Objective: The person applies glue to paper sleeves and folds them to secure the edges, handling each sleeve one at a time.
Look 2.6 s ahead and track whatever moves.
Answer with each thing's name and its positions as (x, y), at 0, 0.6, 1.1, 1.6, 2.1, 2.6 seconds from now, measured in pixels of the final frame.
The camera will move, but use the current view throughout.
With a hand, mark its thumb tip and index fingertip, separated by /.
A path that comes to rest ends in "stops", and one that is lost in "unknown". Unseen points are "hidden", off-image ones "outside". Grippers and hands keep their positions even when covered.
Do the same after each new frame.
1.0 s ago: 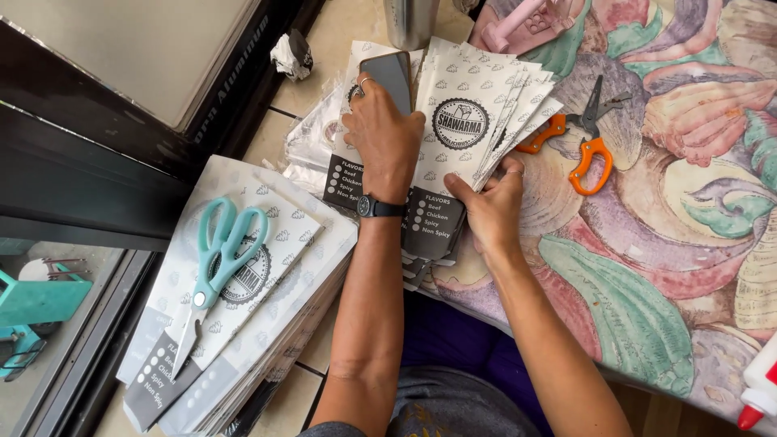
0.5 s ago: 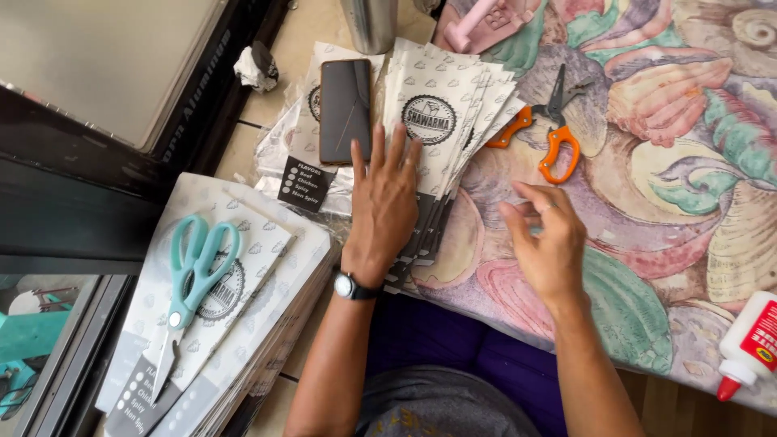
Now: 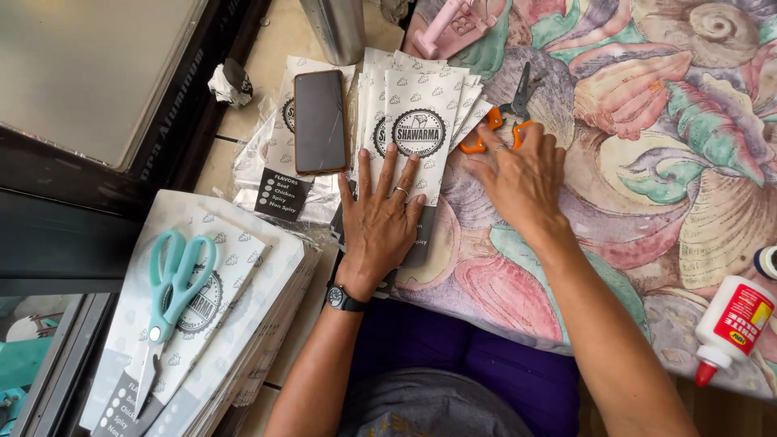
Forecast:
orange-handled scissors: (510, 117) (557, 113) (585, 111) (540, 53) (562, 69) (562, 69)
shawarma paper sleeve: (414, 164) (411, 163) (420, 171) (427, 170) (519, 209) (582, 215)
shawarma paper sleeve: hidden hidden hidden hidden (474, 191) (491, 193)
left hand: (424, 196)/(416, 156) (422, 196)/(414, 154) (426, 203)/(421, 160) (430, 206)/(428, 164) (524, 252)/(520, 201) (484, 247)/(510, 208)
right hand: (475, 165)/(488, 135) (529, 156)/(542, 134) (578, 155)/(582, 127) (575, 103)/(552, 72) (554, 260)/(557, 233) (577, 311)/(582, 282)

